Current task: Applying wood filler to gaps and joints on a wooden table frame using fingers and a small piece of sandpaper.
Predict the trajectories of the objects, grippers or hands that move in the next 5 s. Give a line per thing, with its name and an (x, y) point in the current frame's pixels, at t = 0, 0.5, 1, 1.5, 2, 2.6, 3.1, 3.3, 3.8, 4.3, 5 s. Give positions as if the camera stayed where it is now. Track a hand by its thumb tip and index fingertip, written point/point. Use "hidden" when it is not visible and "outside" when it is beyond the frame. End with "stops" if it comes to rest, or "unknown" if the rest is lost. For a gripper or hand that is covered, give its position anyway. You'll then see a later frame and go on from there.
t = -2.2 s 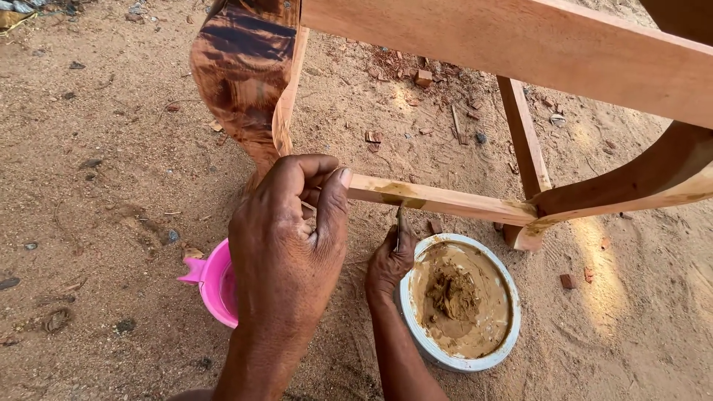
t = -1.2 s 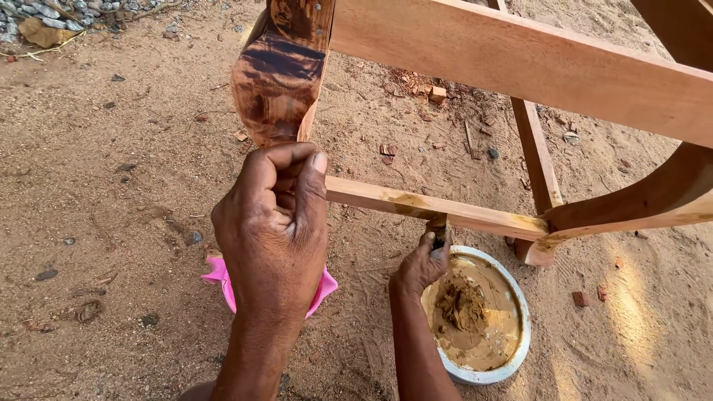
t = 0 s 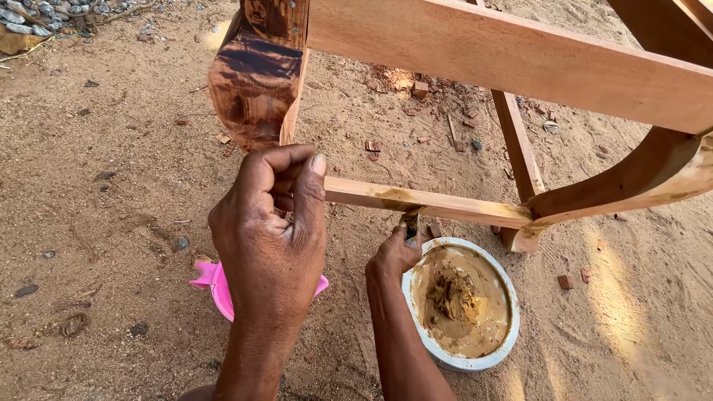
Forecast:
small blue putty scraper: (410, 226) (430, 225) (415, 232) (416, 224) (401, 229) (391, 226) (420, 224) (420, 220) (388, 225) (539, 259) (574, 248)
left hand: (319, 165)/(307, 157) (320, 164)/(308, 158) (318, 166)/(308, 160) (323, 166)/(313, 159) (321, 168)/(311, 160) (307, 162)/(297, 157) (303, 159)/(292, 155) (267, 150)/(256, 141) (230, 140)/(226, 130) (287, 153)/(275, 148) (367, 188)/(353, 179)
right hand: (400, 225)/(418, 221) (419, 230)/(441, 229) (406, 234)/(412, 230) (411, 219)/(408, 217) (390, 236)/(396, 226) (382, 233)/(387, 224) (414, 227)/(414, 229) (410, 226)/(430, 222) (394, 229)/(391, 225) (539, 264)/(538, 245) (580, 251)/(584, 231)

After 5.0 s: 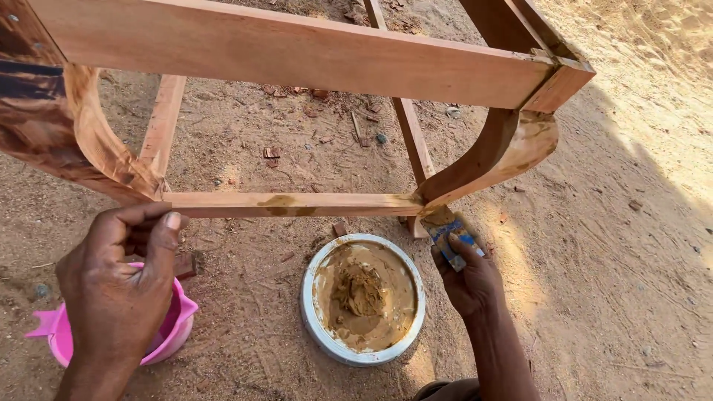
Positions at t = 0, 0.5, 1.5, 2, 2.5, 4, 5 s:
small blue putty scraper: (450, 235) (429, 200) (410, 194) (409, 195) (412, 198) (416, 184) (404, 203)
left hand: (175, 220)/(160, 212) (174, 231)/(164, 223) (133, 237)/(119, 228) (128, 238)/(116, 228) (128, 237)/(121, 229) (124, 238)/(114, 229) (104, 235)/(99, 232)
right hand: (454, 238)/(458, 217) (437, 212)/(432, 191) (418, 182)/(417, 186) (417, 188)/(414, 188) (414, 188)/(416, 192) (420, 184)/(416, 172) (404, 202)/(412, 207)

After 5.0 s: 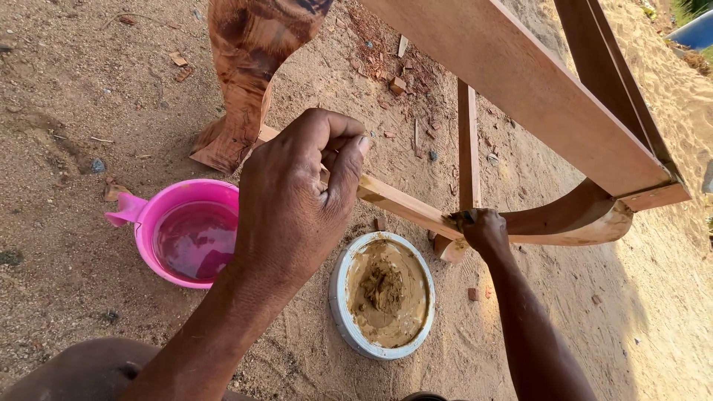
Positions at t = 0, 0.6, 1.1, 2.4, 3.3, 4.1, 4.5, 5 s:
small blue putty scraper: (461, 218) (477, 215) (466, 224) (493, 231) (470, 228) (463, 222) (483, 219) (470, 220)
right hand: (463, 217)/(466, 225) (487, 220)/(479, 215) (475, 229)/(473, 229) (503, 244)/(506, 225) (478, 231)/(474, 226) (472, 231)/(467, 224) (494, 216)/(482, 210) (495, 225)/(465, 225)

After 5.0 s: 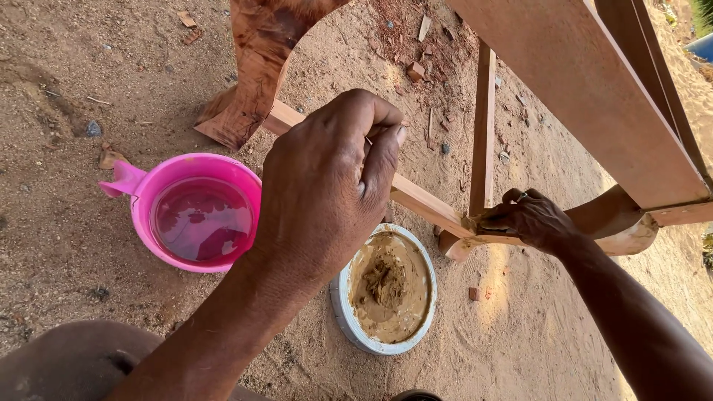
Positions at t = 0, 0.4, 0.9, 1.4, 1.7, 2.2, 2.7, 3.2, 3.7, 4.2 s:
small blue putty scraper: (479, 224) (481, 223) (478, 223) (474, 216) (473, 211) (484, 217) (493, 212) (482, 218) (475, 217) hidden
left hand: (399, 131)/(390, 129) (399, 130)/(390, 128) (398, 128)/(388, 124) (379, 103)/(374, 106) (373, 97)/(364, 97) (372, 96)/(364, 94) (387, 97)/(380, 98) (388, 98)/(380, 99) (384, 94)/(375, 95) (379, 89)/(370, 94)
right hand: (505, 231)/(473, 228) (503, 229)/(477, 230) (501, 226)/(475, 229) (501, 225)/(492, 223) (497, 224)/(492, 218) (510, 221)/(511, 219) (510, 212)/(495, 207) (497, 217)/(500, 214) (499, 219)/(499, 215) (485, 222)/(491, 223)

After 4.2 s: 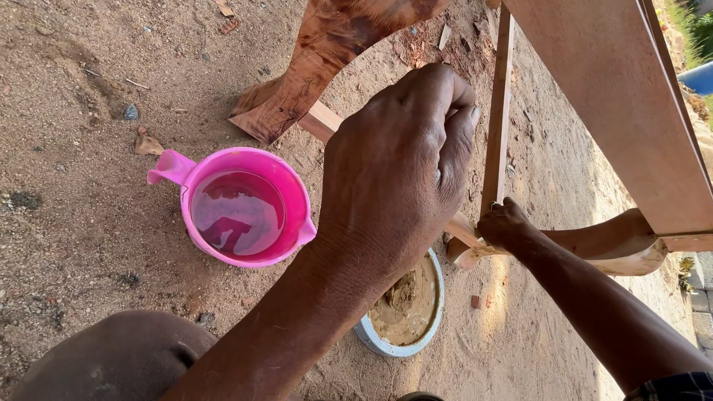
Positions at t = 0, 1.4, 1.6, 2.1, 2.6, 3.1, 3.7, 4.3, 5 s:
small blue putty scraper: hidden hidden (485, 236) (501, 243) (485, 240) (492, 234) (499, 239) (497, 240) (484, 233)
left hand: (469, 109)/(459, 113) (482, 122)/(470, 123) (489, 122)/(479, 121) (481, 127)/(476, 119) (480, 130)/(474, 117) (473, 135)/(470, 121) (477, 136)/(470, 123) (473, 132)/(465, 120) (492, 127)/(484, 121)
right hand: (496, 239)/(502, 240) (487, 241)/(488, 252) (491, 251)/(488, 249) (508, 247)/(505, 238) (488, 246)/(483, 238) (497, 236)/(491, 229) (500, 238)/(495, 231) (505, 242)/(504, 246) (486, 231)/(479, 234)

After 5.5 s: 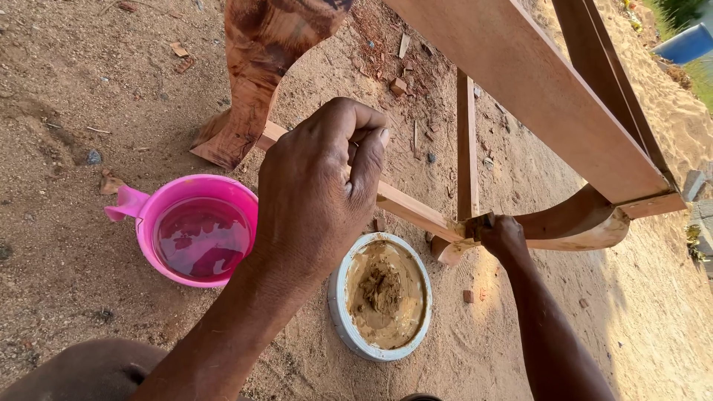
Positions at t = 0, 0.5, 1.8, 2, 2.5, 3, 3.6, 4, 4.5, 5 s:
small blue putty scraper: (476, 226) (469, 219) (477, 230) (475, 225) (457, 214) (481, 218) (467, 221) (454, 219) (467, 212) (456, 207)
left hand: (382, 133)/(376, 129) (386, 137)/(382, 132) (385, 137)/(377, 131) (385, 135)/(379, 127) (388, 134)/(382, 128) (382, 136)/(373, 124) (376, 128)/(370, 123) (379, 129)/(370, 125) (370, 133)/(362, 121) (332, 68)/(321, 58)
right hand: (485, 230)/(489, 238) (464, 223)/(473, 233) (482, 229)/(485, 236) (472, 224)/(483, 234) (460, 225)/(462, 222) (482, 227)/(485, 229) (461, 228)/(473, 238) (456, 227)/(457, 227) (473, 217)/(472, 208) (461, 208)/(459, 205)

